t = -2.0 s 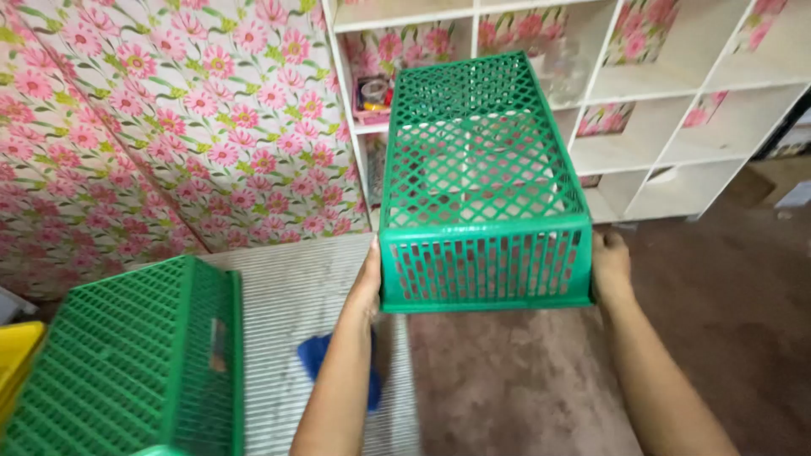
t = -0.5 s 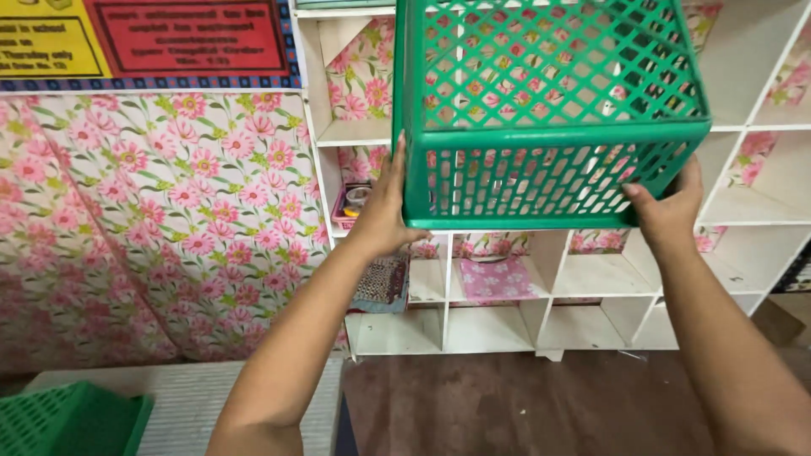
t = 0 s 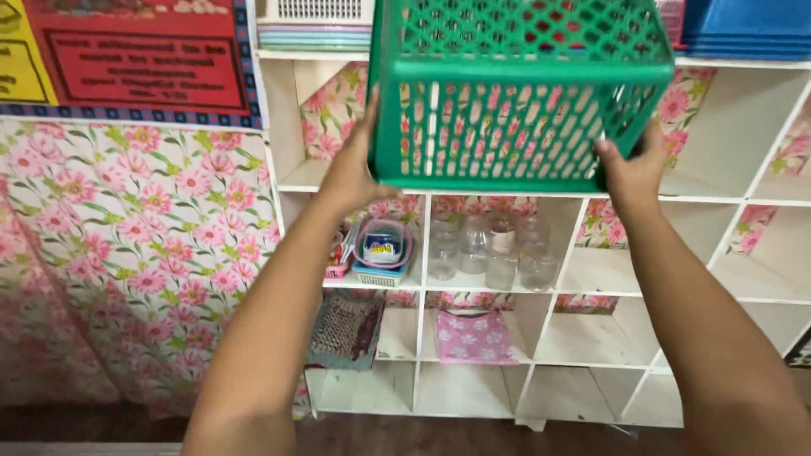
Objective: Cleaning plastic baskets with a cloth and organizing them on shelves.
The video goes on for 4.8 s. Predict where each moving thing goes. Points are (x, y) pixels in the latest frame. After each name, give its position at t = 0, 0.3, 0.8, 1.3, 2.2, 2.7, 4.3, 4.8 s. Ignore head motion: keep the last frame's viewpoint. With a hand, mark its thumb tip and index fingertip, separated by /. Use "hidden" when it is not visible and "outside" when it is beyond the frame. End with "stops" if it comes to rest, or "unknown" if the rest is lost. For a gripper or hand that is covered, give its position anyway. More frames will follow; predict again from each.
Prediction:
green plastic basket: (513, 89) (512, 85) (491, 61) (484, 28) (472, 32) (471, 37) (459, 56) hidden
left hand: (404, 196)/(368, 84) (411, 168)/(375, 63) (412, 125)/(386, 31) (412, 79)/outside (412, 56)/(397, 12) (421, 48)/(407, 24) (418, 65)/(406, 39) (398, 87)/(403, 63)
right hand: (599, 140)/(622, 116) (589, 112)/(611, 76) (563, 67)/(578, 53) (560, 7)/outside (536, 16)/(548, 8) (535, 28)/(552, 23) unknown

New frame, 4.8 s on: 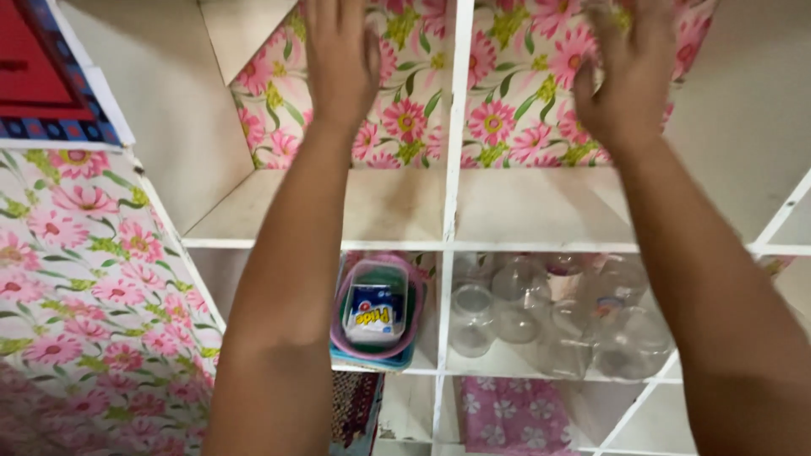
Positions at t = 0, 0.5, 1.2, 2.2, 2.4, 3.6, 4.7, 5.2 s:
left hand: (363, 31)/outside (396, 296)/(391, 265) outside outside outside outside outside outside
right hand: (591, 55)/outside (412, 310)/(407, 301) outside outside outside outside outside outside

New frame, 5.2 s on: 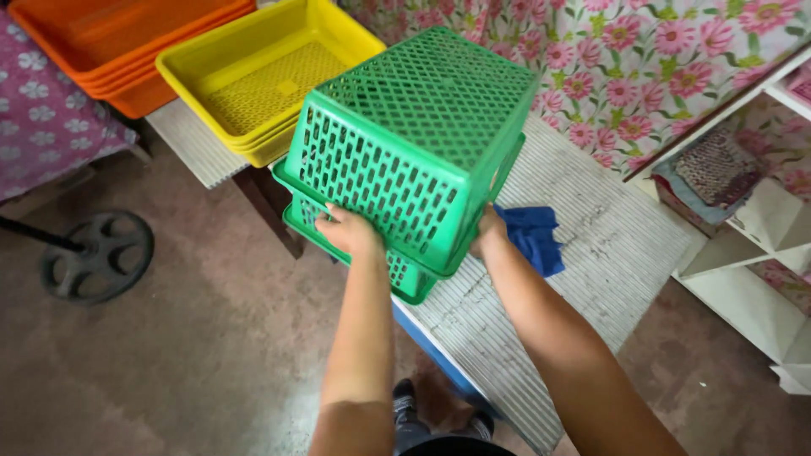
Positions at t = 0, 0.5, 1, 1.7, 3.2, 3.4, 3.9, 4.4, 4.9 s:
green plastic basket: (408, 146) (489, 106) (485, 140) (613, 190) (596, 290) (595, 297) (621, 301) stops
blue cloth: (530, 238) (530, 238) (534, 251) (715, 221) (610, 341) (635, 295) (598, 255) (477, 288) (577, 251)
left hand: (329, 207)/(326, 214) (380, 159)/(382, 158) (396, 183)/(403, 189) (549, 220)/(521, 195) (472, 237)/(471, 202) (473, 232)/(477, 202) (476, 232)/(490, 208) (473, 229)/(488, 208) (474, 225)/(488, 208)
right hand: (480, 195)/(470, 209) (555, 193)/(539, 188) (521, 283)/(531, 256) (756, 236)/(735, 214) (660, 342)/(644, 327) (686, 281)/(675, 261) (572, 247)/(595, 234) (492, 308)/(480, 285) (567, 252)/(573, 245)

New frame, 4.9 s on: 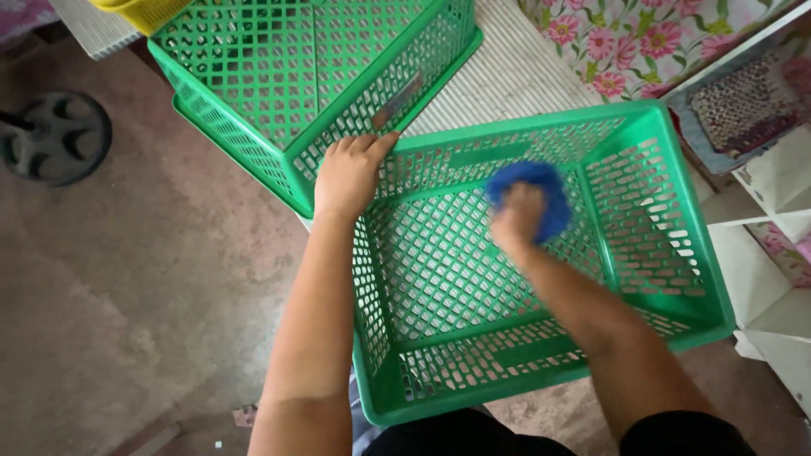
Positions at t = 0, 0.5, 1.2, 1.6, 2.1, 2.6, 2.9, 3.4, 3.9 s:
green plastic basket: (526, 260) (530, 251) (524, 257) (517, 179) (539, 177) (537, 190) (543, 195) (549, 203) (545, 209)
blue cloth: (530, 200) (449, 251) (445, 223) (514, 225) (561, 171) (459, 236) (588, 190) (488, 293) (544, 253)
left hand: (375, 154)/(394, 136) (377, 154)/(389, 134) (375, 151)/(391, 131) (401, 137)/(412, 126) (431, 219)/(433, 190) (424, 221)/(430, 195) (429, 221)/(437, 198) (431, 222)/(434, 204) (437, 231)/(442, 211)
right hand: (502, 200)/(509, 193) (471, 286)/(443, 267) (450, 268)/(436, 255) (519, 232)/(525, 217) (558, 174)/(566, 152) (465, 259)/(445, 249) (579, 203)/(578, 201) (472, 285)/(473, 285) (551, 254)/(552, 259)

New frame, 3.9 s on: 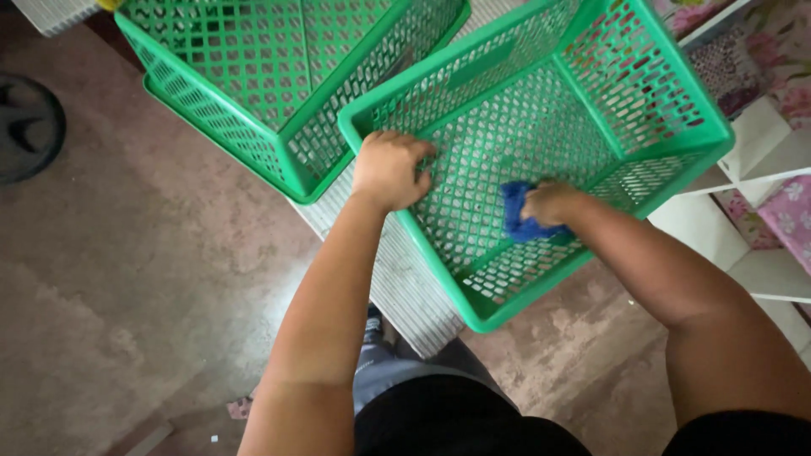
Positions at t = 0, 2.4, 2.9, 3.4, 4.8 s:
green plastic basket: (532, 152) (522, 140) (524, 138) (531, 132) (561, 137)
blue cloth: (528, 212) (439, 232) (489, 114) (420, 140) (399, 100)
left hand: (427, 173)/(432, 153) (396, 137)/(399, 109) (387, 130)/(400, 98) (383, 133)/(393, 102) (371, 107)/(355, 69)
right hand: (535, 213)/(536, 218) (441, 243)/(441, 230) (488, 110)/(511, 102) (393, 166)/(390, 152) (372, 99)/(380, 102)

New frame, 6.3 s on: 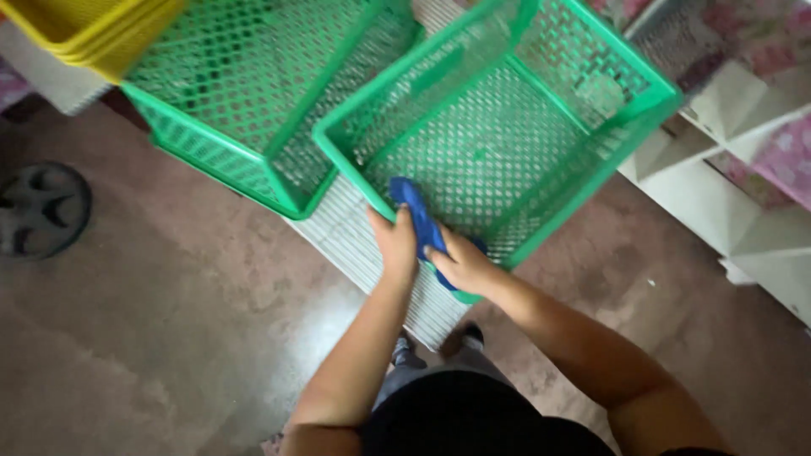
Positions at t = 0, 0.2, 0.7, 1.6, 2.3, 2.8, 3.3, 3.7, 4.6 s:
green plastic basket: (494, 139) (487, 135) (498, 148) (489, 125) (470, 119) (482, 132) (510, 127) (498, 123) (522, 120)
blue cloth: (424, 231) (421, 238) (576, 176) (484, 225) (507, 167) (451, 238) (630, 131) (611, 119) (510, 38)
left hand: (403, 207)/(367, 203) (388, 209)/(356, 202) (381, 213)/(346, 203) (364, 203)/(329, 189) (386, 239)/(358, 214) (409, 283)/(399, 260) (417, 274)/(405, 251) (522, 190)/(502, 173) (519, 169)/(505, 169)
right hand: (423, 256)/(420, 230) (434, 263)/(424, 249) (595, 192)/(581, 183) (498, 231)/(493, 225) (477, 200)/(478, 194) (438, 276)/(431, 270) (657, 166)/(633, 142) (625, 124)/(612, 122) (537, 63)/(524, 65)

